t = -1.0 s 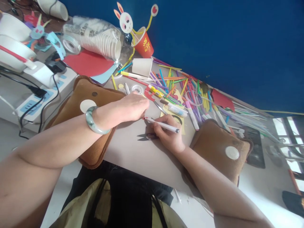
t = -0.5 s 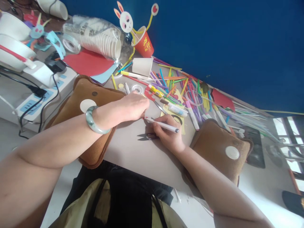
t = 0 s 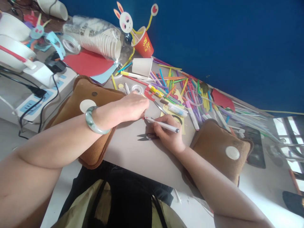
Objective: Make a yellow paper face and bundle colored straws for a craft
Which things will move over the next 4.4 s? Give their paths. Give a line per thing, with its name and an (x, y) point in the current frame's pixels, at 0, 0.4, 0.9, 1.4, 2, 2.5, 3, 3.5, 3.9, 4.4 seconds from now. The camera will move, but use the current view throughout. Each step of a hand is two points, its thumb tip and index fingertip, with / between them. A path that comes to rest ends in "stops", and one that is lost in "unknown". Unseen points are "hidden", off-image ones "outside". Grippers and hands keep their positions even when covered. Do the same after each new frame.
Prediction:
white marker pen: (163, 125) (164, 125) (163, 125) (163, 125) (162, 125) (163, 125) (163, 125) (163, 126) (163, 125) (177, 126)
right hand: (155, 122)/(157, 124) (156, 122)/(157, 124) (155, 122)/(156, 123) (155, 122)/(156, 124) (154, 122)/(156, 124) (155, 122)/(157, 124) (155, 122)/(156, 124) (155, 122)/(156, 124) (154, 121)/(156, 124) (167, 119)/(167, 118)

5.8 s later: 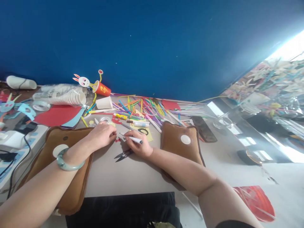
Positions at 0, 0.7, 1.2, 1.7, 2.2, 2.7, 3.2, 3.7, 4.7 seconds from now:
left hand: (115, 134)/(112, 139) (113, 134)/(113, 138) (112, 135)/(113, 138) (112, 134)/(112, 138) (113, 134)/(113, 138) (116, 136)/(119, 139) (115, 138)/(119, 141) (116, 136)/(116, 141) (88, 116)/(91, 114)

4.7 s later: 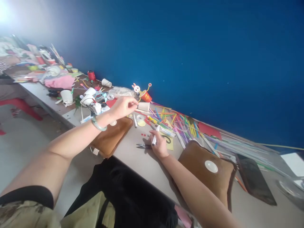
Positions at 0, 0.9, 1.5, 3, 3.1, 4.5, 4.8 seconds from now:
white marker pen: (156, 135) (157, 134) (158, 137) (149, 136) (150, 136) (163, 127) (160, 125)
left hand: (135, 107)/(137, 107) (130, 117)/(132, 117) (137, 116)/(136, 115) (146, 124)/(146, 129) (146, 123)/(146, 127) (141, 119)/(143, 122) (142, 119)/(141, 119)
right hand: (152, 138)/(149, 132) (153, 134)/(150, 131) (155, 132)/(151, 129) (146, 137)/(144, 134) (147, 136)/(145, 132) (151, 135)/(151, 127) (155, 136)/(150, 128)

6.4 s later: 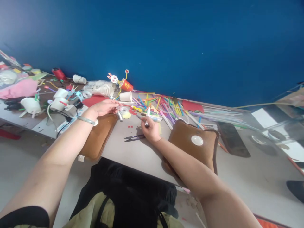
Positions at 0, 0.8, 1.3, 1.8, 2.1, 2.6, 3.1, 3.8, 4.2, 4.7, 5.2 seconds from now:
white marker pen: (148, 117) (148, 116) (148, 116) (148, 115) (149, 115) (148, 115) (148, 116) (147, 114) (140, 114) (137, 117) (135, 118)
left hand: (120, 106)/(121, 106) (120, 108)/(121, 107) (115, 104)/(117, 104) (115, 100)/(116, 103) (116, 104)/(115, 106) (120, 117)/(118, 118) (111, 123)/(115, 125) (132, 109)/(135, 104) (133, 105)/(134, 106) (133, 110)/(132, 107) (132, 113)/(138, 107)
right hand: (142, 122)/(140, 120) (143, 121)/(140, 121) (143, 121)/(140, 120) (143, 121)/(141, 120) (144, 121)/(141, 120) (143, 122)/(140, 121) (143, 122)/(140, 120) (144, 120)/(140, 119) (139, 124)/(136, 118) (138, 127)/(134, 122) (137, 127)/(133, 123)

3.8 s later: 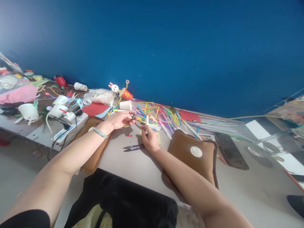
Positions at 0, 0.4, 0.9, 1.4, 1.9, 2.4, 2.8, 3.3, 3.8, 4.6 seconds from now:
white marker pen: (147, 124) (141, 125) (138, 128) (136, 129) (142, 130) (134, 131) (133, 132) (136, 127) (163, 125) (165, 132)
left hand: (132, 118)/(135, 113) (133, 114)/(134, 115) (133, 119)/(132, 116) (132, 122)/(137, 116) (133, 125)/(141, 120) (136, 117)/(140, 120) (137, 120)/(142, 129) (130, 110)/(134, 117) (128, 120)/(129, 120) (122, 121)/(126, 122)
right hand: (143, 129)/(140, 128) (139, 134)/(136, 127) (138, 137)/(134, 131) (136, 137)/(133, 132) (145, 127)/(141, 128) (138, 131)/(137, 133) (137, 134)/(135, 133) (139, 133)/(134, 126) (158, 128)/(162, 127) (141, 132)/(141, 136)

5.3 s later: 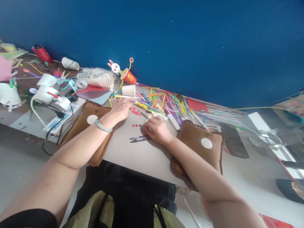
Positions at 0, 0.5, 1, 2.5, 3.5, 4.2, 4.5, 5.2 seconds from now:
yellow paper circle: (129, 111) (129, 110) (129, 109) (128, 107) (144, 111) (150, 115) (148, 114) (147, 118)
left hand: (127, 110)/(131, 111) (126, 110)/(127, 114) (126, 109)/(127, 111) (125, 107)/(126, 105) (144, 111)/(143, 112) (149, 114)/(145, 115) (147, 113)/(144, 115) (149, 114)/(144, 119)
right hand: (145, 126)/(144, 128) (145, 126)/(145, 129) (145, 126)/(145, 129) (145, 126)/(144, 129) (147, 119)/(149, 118) (152, 117)/(151, 118) (149, 118)/(151, 112) (149, 117)/(151, 121)

